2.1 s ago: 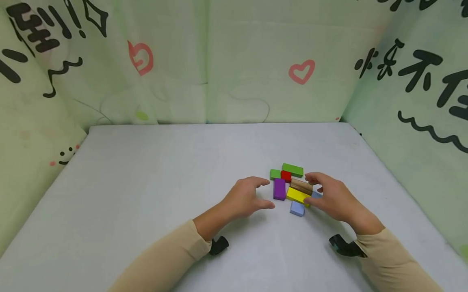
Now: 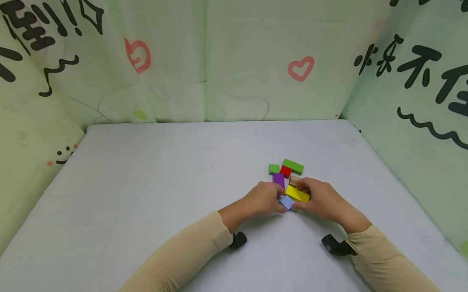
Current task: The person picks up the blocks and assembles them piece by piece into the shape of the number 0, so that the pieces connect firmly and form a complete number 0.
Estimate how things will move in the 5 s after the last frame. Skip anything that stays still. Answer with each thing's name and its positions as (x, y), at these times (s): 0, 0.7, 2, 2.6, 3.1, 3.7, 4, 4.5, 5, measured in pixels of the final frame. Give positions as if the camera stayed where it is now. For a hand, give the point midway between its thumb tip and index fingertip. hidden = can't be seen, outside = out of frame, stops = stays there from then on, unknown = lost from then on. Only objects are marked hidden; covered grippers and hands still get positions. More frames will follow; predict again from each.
yellow rectangular block: (297, 193) (296, 196) (298, 200) (298, 206) (297, 210) stops
small light blue block: (287, 203) (287, 204) (285, 207) (278, 207) (277, 206) (278, 203) stops
left hand: (291, 202) (291, 202) (291, 205) (283, 204) (280, 201) (282, 199) stops
right hand: (298, 195) (298, 197) (301, 198) (301, 203) (300, 208) stops

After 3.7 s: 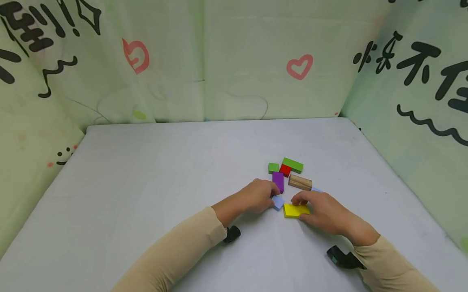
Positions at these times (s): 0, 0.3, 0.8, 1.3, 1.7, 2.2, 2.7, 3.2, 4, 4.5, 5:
left hand: (282, 198) (283, 198) (283, 197) (284, 196) (284, 194) (285, 194) (289, 198) (292, 200) stops

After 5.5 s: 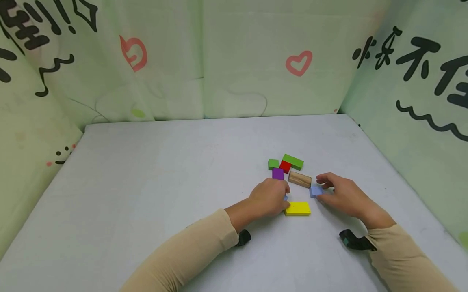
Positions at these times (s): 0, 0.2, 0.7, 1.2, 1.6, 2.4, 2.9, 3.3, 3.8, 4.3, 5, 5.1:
small light blue block: (317, 190) (316, 190) (315, 191) (313, 194) (309, 194) stops
right hand: (320, 187) (318, 187) (319, 187) (318, 190) (316, 189) (313, 192) (313, 193) (310, 197) (310, 198) (310, 197) (313, 194) (314, 194)

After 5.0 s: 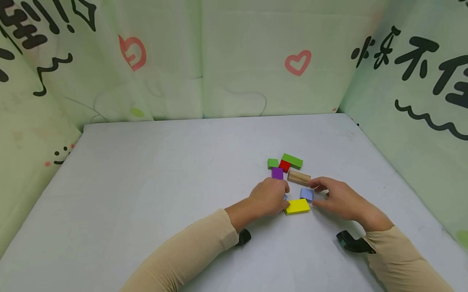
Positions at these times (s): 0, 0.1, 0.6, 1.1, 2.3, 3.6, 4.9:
right hand: (313, 194) (313, 193) (313, 192) (312, 193) (313, 176) (307, 175) (307, 172)

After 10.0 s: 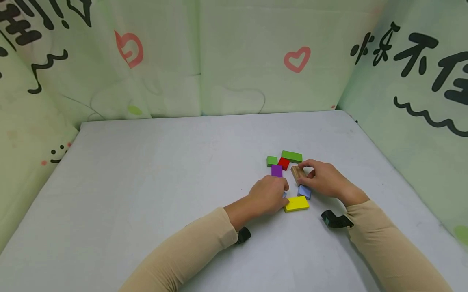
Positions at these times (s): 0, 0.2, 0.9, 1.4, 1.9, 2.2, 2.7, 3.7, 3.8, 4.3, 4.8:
long green block: (292, 157) (292, 157) (292, 157) (292, 157) (292, 157) (291, 157) (291, 157) (276, 151) stops
right hand: (302, 174) (301, 174) (301, 173) (301, 172) (304, 166) (304, 163) (301, 162) (288, 157) (288, 158) (289, 158) (292, 157)

